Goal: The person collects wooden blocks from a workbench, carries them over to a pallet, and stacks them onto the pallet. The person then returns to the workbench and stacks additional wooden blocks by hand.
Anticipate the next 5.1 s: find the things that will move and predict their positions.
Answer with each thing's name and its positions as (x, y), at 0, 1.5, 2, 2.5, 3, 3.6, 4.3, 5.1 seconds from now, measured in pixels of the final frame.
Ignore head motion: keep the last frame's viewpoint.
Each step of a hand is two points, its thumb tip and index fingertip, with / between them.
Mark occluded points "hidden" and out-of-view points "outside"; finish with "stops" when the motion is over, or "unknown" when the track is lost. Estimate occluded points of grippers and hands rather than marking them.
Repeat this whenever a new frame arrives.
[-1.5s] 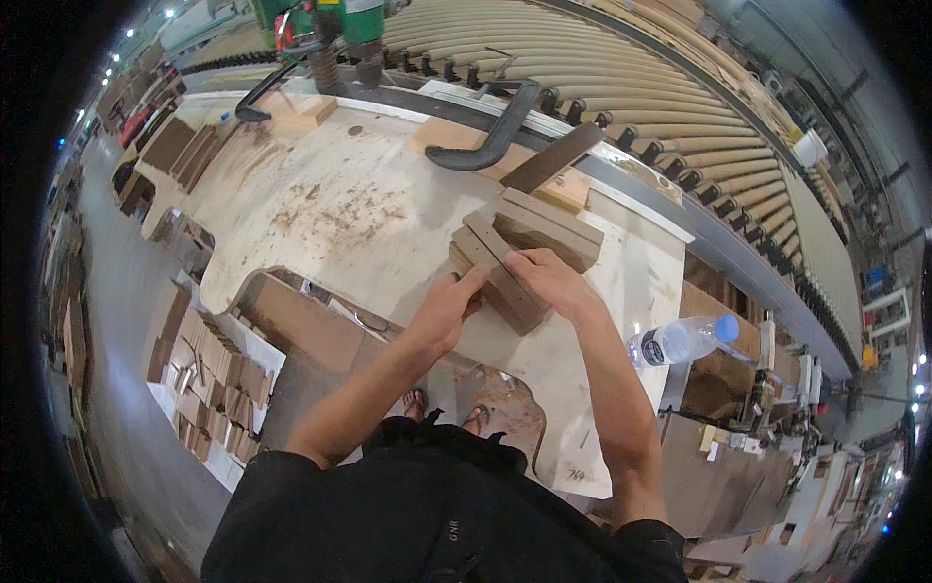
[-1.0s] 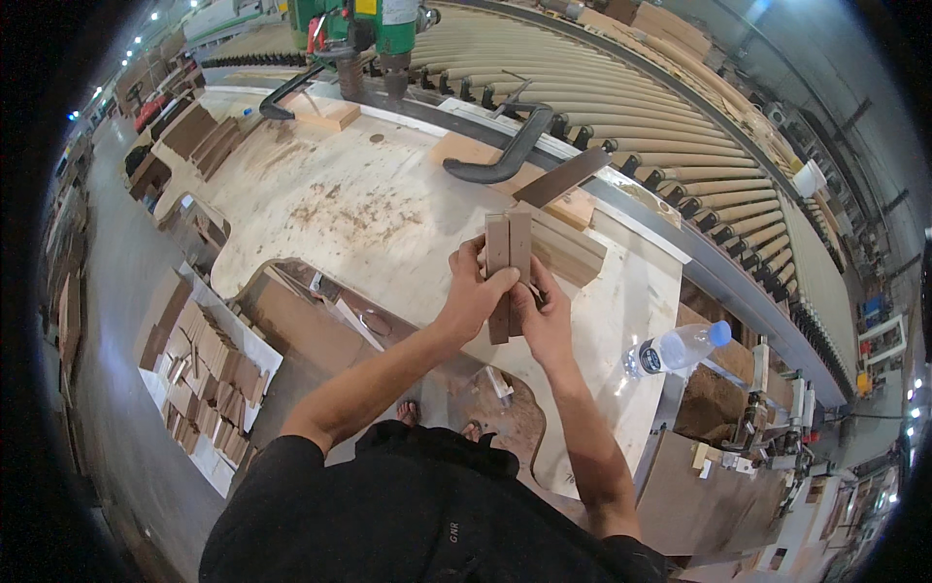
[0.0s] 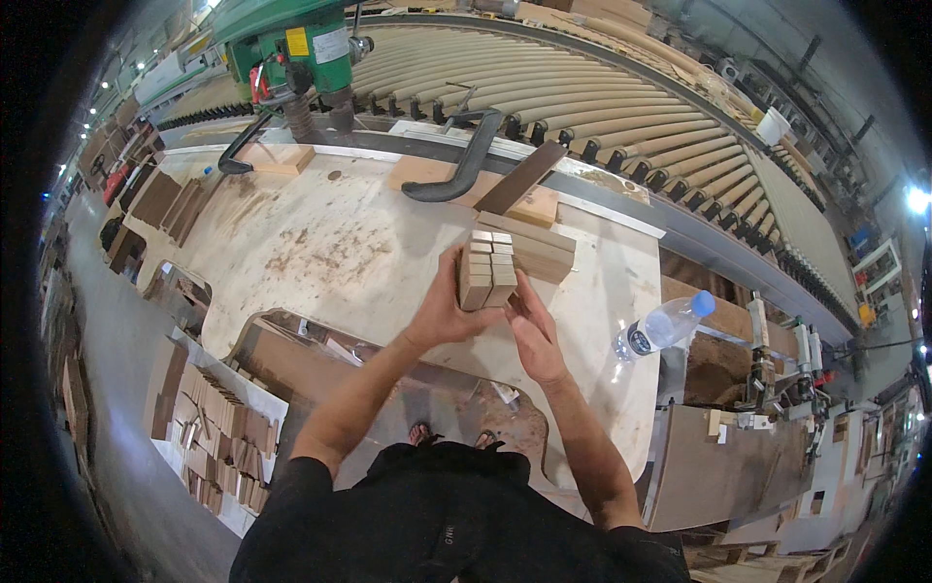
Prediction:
bundle of wooden blocks: (486, 271) (444, 287) (432, 284) (430, 283) (436, 271) (416, 284) (458, 281) (452, 272)
bundle of wooden blocks: (533, 248) (523, 247) (494, 272) (490, 270) (472, 275) (455, 279) (503, 292) (528, 293)
left hand: (499, 315)/(468, 242) (459, 305)/(453, 257) (450, 306)/(437, 253) (446, 241)/(445, 232) (440, 230)/(455, 236) (436, 258)/(452, 252) (463, 311)/(467, 233) (457, 299)/(457, 230)
right hand: (515, 321)/(518, 275) (508, 251)/(517, 228) (473, 260)/(503, 260) (470, 251)/(489, 263) (460, 246)/(479, 263) (463, 274)/(502, 257) (477, 307)/(511, 258) (501, 312)/(534, 266)

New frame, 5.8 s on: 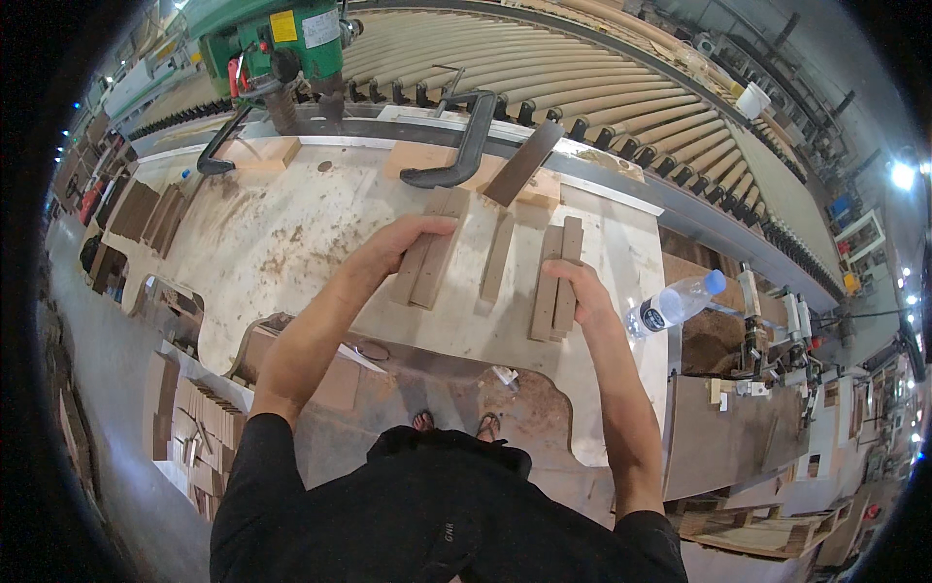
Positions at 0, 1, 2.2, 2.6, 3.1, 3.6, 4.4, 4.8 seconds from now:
bundle of wooden blocks: (431, 251) (474, 276) (480, 282) (494, 299) (498, 297) (496, 238) (496, 257) (497, 259)
bundle of wooden blocks: (556, 278) (538, 273) (539, 252) (544, 256) (559, 247) (550, 249) (541, 263) (542, 266)
left hand: (456, 221)/(468, 228) (470, 247)/(497, 252) (483, 261)/(500, 256) (515, 295)/(522, 269) (508, 315)/(519, 262) (514, 253)/(506, 203) (505, 308)/(497, 225) (507, 307)/(497, 226)
right hand: (549, 265)/(544, 260) (539, 260)/(522, 251) (535, 238)/(532, 233) (535, 240)/(537, 234) (548, 244)/(554, 223) (546, 246)/(556, 213) (525, 309)/(554, 235) (516, 303)/(545, 241)

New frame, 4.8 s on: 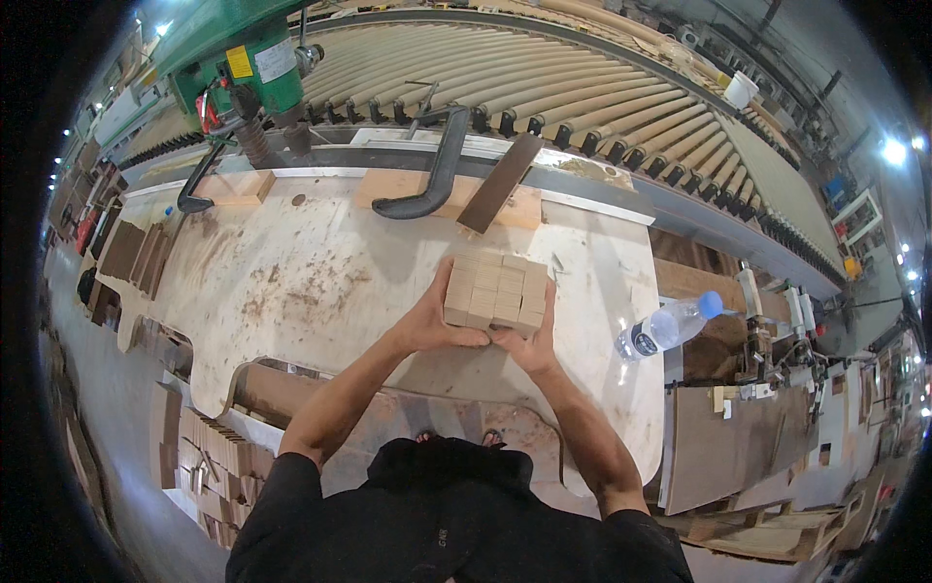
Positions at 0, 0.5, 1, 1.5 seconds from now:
bundle of wooden blocks: (473, 291) (474, 304) (472, 318) (313, 515)
bundle of wooden blocks: (521, 297) (525, 308) (550, 303) (333, 481)
left hand: (486, 344)/(472, 255) (479, 353)/(468, 267) (483, 380)/(465, 283) (349, 529)/(301, 501)
right hand: (493, 342)/(524, 267) (482, 345)/(521, 281) (492, 356)/(517, 290) (345, 514)/(322, 470)

